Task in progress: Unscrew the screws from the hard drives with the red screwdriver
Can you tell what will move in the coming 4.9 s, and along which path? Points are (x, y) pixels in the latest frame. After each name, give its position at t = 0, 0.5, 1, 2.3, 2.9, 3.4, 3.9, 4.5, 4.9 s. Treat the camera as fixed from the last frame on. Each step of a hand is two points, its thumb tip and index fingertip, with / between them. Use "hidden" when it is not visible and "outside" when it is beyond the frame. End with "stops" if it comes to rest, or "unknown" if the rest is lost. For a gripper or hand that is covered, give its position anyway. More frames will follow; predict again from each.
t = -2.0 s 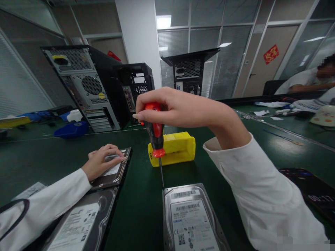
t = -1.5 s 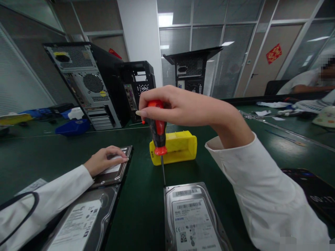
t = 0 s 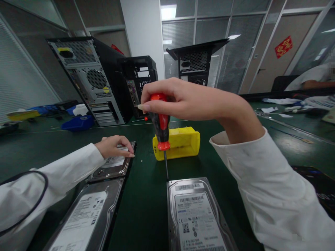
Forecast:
tiny silver screw: (141, 161) (140, 162) (141, 160) hidden (136, 147) (126, 154) hidden hidden hidden

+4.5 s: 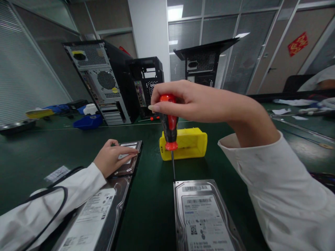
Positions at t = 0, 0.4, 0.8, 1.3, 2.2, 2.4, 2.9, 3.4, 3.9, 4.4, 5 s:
red and black screwdriver: (170, 130) (170, 129) (170, 129) (170, 130) (170, 129) (170, 130) (170, 129) (177, 132) (179, 133) (175, 139) (175, 134)
left hand: (135, 155)/(137, 152) (134, 153)/(136, 151) (132, 157)/(138, 152) (134, 153)/(139, 146) (134, 153)/(138, 150) (136, 155)/(139, 154) (135, 154)/(139, 153) (168, 176)/(169, 162) (186, 182)/(184, 176) (186, 183)/(185, 178) (185, 183)/(186, 181)
right hand: (154, 109)/(154, 113) (154, 109)/(155, 113) (154, 108)/(154, 114) (154, 109)/(155, 113) (155, 109)/(156, 113) (155, 108)/(155, 113) (155, 109)/(157, 113) (153, 115)/(165, 116) (161, 106)/(157, 121) (155, 124)/(141, 122) (156, 106)/(159, 117)

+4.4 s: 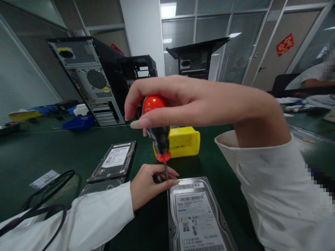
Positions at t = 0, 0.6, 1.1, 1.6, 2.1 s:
red and black screwdriver: (161, 138) (164, 133) (164, 132) (163, 132) (171, 131)
right hand: (139, 123)/(126, 122) (142, 105)/(147, 117) (146, 108)/(137, 103) (147, 110)/(135, 113) (149, 106)/(160, 118)

